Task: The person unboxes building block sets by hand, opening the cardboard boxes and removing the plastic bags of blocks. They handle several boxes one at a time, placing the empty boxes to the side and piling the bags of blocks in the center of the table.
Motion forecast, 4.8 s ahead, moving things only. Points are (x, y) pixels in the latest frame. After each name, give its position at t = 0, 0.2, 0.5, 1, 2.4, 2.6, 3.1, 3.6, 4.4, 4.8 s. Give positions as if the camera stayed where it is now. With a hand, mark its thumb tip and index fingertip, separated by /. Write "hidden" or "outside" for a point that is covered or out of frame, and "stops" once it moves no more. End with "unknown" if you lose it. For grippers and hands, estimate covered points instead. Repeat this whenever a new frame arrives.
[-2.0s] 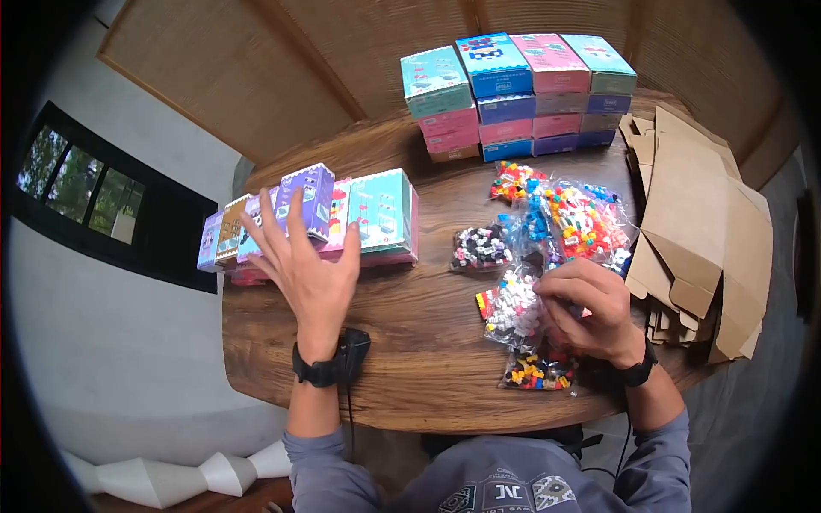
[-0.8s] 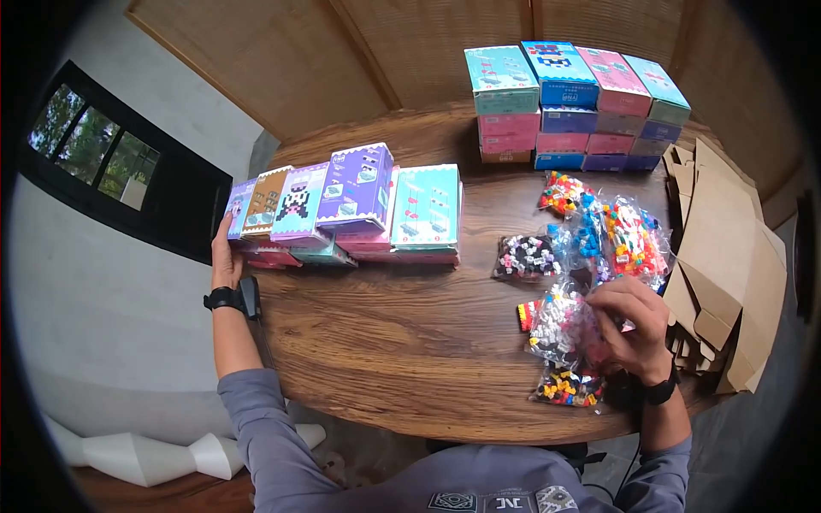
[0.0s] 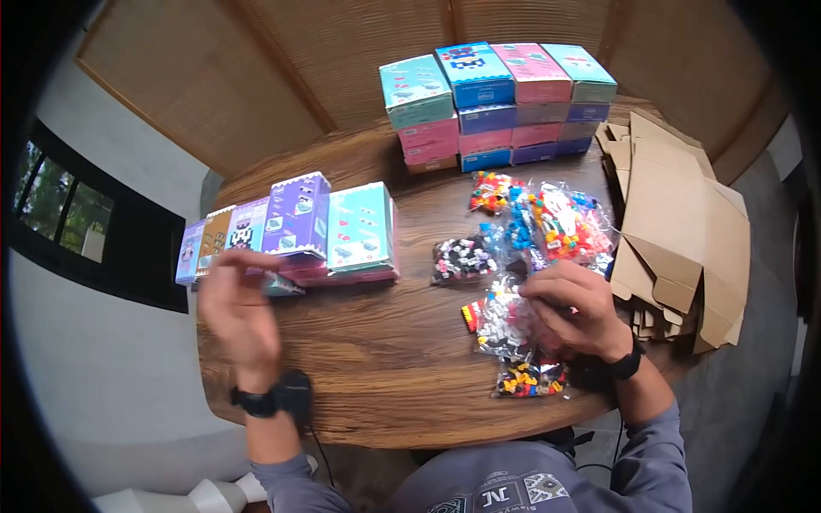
teal cardboard box: (416, 90) (416, 90) (416, 90) (416, 90) (380, 101) (434, 194) (470, 262) (486, 264) stops
bag of black, white and pink blocks: (462, 259) (462, 259) (480, 249) (501, 230) stops
left hand: (235, 268)/(244, 242) (439, 309)/(433, 280) (472, 278)/(451, 246) (473, 259)/(473, 240) (454, 249)/(464, 235) (423, 255)/(447, 214) (435, 264)/(453, 221) (446, 271)/(457, 222) unknown
right hand: (538, 304)/(530, 291) (538, 303)/(531, 289) (540, 301)/(536, 287) (563, 286)/(559, 271) (418, 131)/(396, 109) (488, 235)/(472, 216) (527, 294)/(525, 266) (535, 294)/(545, 261) (537, 294)/(541, 263) (538, 300)/(551, 272)

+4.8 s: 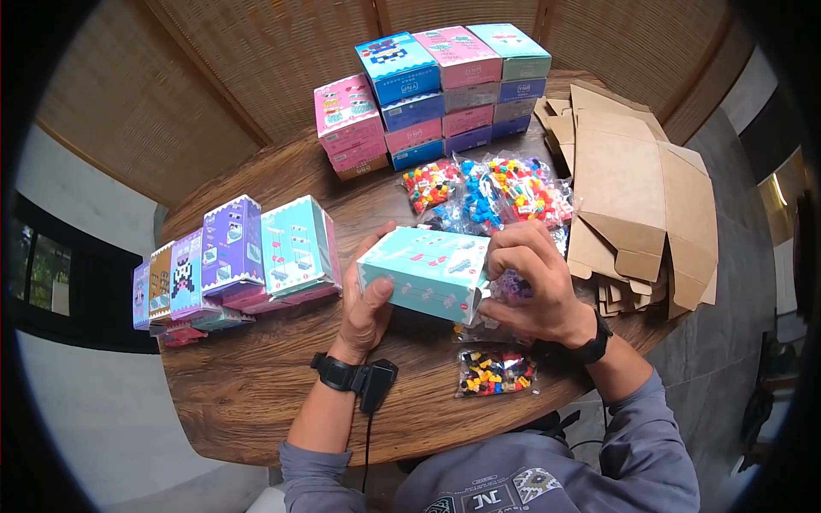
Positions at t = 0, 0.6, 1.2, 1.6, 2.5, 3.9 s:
teal cardboard box: (425, 271) (413, 272) (429, 277) (442, 287) (388, 291) (373, 230)
bag of yellow, red and blue blocks: hidden hidden hidden (507, 292) (469, 269) (469, 269)
left hand: (387, 282)/(392, 228) (359, 278)/(379, 227) (390, 299)/(395, 226) (386, 295)/(408, 235) (323, 255)/(371, 222) (360, 273)/(384, 256)
right hand: (486, 297)/(493, 267) (477, 307)/(475, 279) (476, 306)/(482, 291) (516, 305)/(521, 303) (515, 293)/(525, 285) (405, 166)/(400, 148)

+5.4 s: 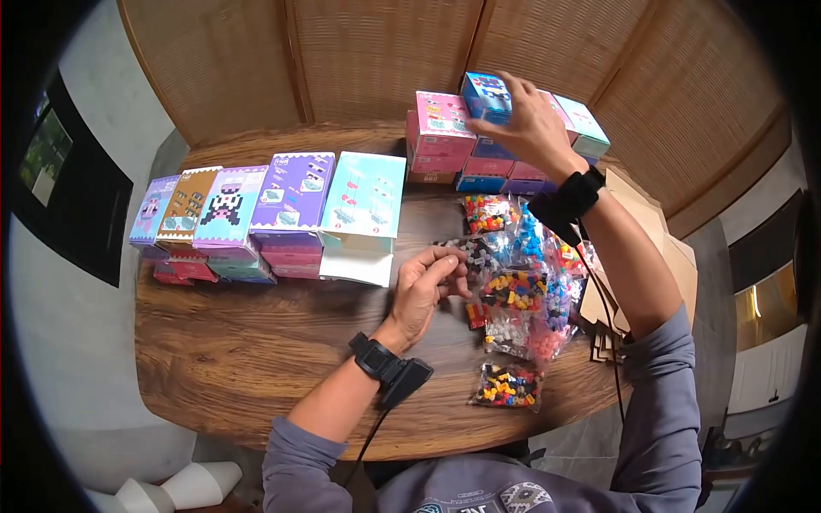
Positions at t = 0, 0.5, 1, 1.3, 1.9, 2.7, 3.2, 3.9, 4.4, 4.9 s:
right hand: (474, 121)/(502, 77) (486, 135)/(500, 110) (488, 127)/(497, 99) (475, 129)/(490, 100) (498, 142)/(502, 126) (486, 119)/(486, 99) (472, 109)/(487, 91) (498, 129)/(500, 116) (489, 139)/(509, 102) (485, 140)/(502, 105)

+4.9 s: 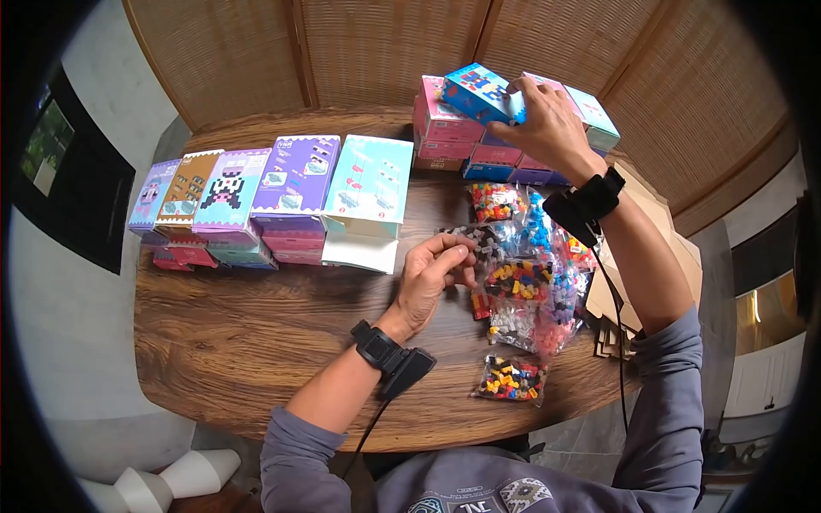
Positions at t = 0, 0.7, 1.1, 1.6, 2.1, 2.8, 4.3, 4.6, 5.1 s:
blue box with pixel character: (484, 95) (541, 190) (512, 255) (496, 257) (516, 254) (501, 266) (474, 267) (466, 272) (446, 277)
bag of blue, white and red blocks: hidden hidden hidden hidden hidden hidden (623, 275) (587, 246) (548, 289)
left hand: (461, 248)/(473, 247) (477, 275)/(466, 206) (474, 278)/(460, 227) (470, 275)/(458, 229) (476, 277)/(459, 229) (446, 266)/(456, 237) (403, 234)/(445, 228) (400, 229)/(443, 231) (371, 228)/(439, 233)
right hand: (495, 127)/(513, 92) (562, 232)/(578, 177) (552, 302)/(563, 244) (570, 293)/(580, 271) (581, 288)/(583, 274) (550, 303)/(558, 277) (653, 269)/(649, 250) (597, 259)/(606, 239) (558, 327)/(566, 293)

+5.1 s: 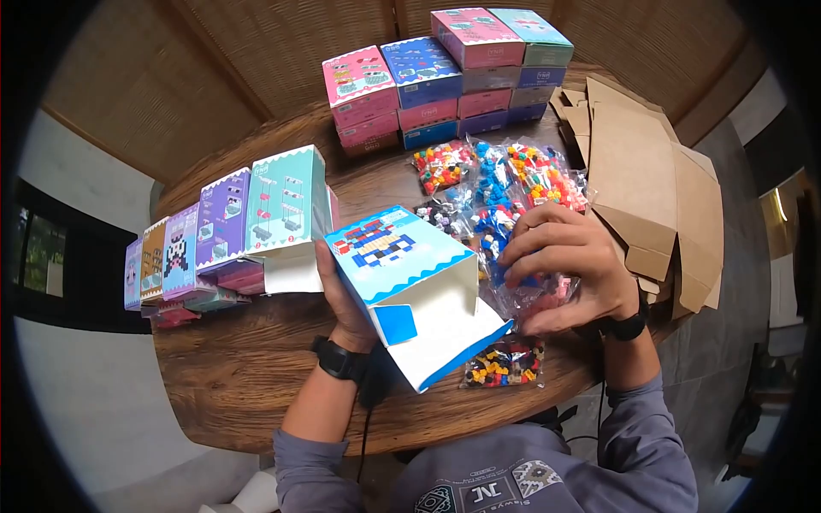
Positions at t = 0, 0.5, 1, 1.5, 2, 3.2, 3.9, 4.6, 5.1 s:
blue box with pixel character: (400, 269) (400, 271) (405, 270) (405, 268) (404, 267) (432, 269) (287, 187) (228, 206) (227, 211)
left hand: (304, 245)/(383, 223) (315, 236)/(397, 226) (311, 239)/(401, 217) (308, 238)/(397, 213) (306, 239)/(398, 214) (318, 242)/(401, 213) (355, 228)/(428, 221) (358, 231)/(417, 215) (359, 230)/(427, 218)
right hand: (520, 316)/(519, 273) (493, 370)/(464, 314) (465, 306)/(428, 274) (458, 308)/(426, 283) (445, 302)/(420, 278) (455, 280)/(447, 214) (290, 193)/(312, 163) (224, 211)/(251, 206) (385, 75)/(405, 21)

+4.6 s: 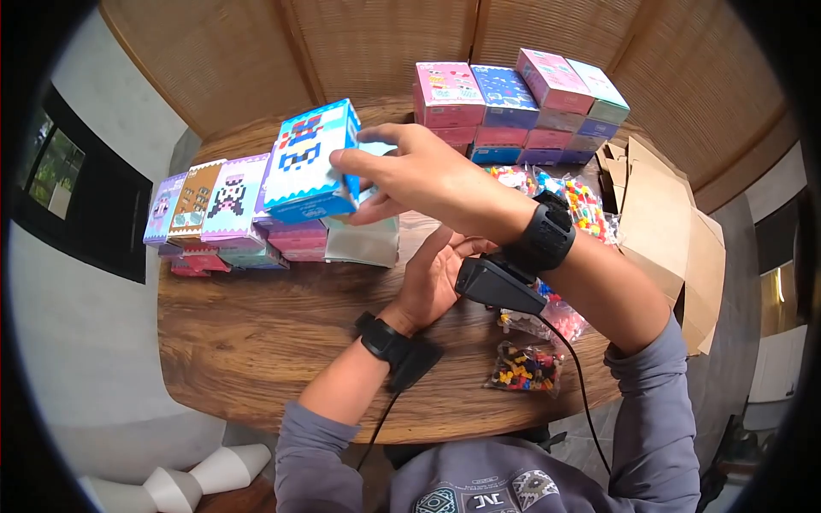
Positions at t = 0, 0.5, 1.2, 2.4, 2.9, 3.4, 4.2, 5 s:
pink cardboard box: (554, 81) (554, 81) (545, 75) (549, 80) (548, 90) (520, 158) (489, 241) (481, 243)
right hand: (344, 158)/(350, 168) (494, 94)/(516, 55) (534, 98)/(554, 80) (546, 97)/(567, 80) (560, 107)/(571, 90) (562, 196)/(572, 171) (540, 281)/(545, 249) (542, 279)/(549, 252)

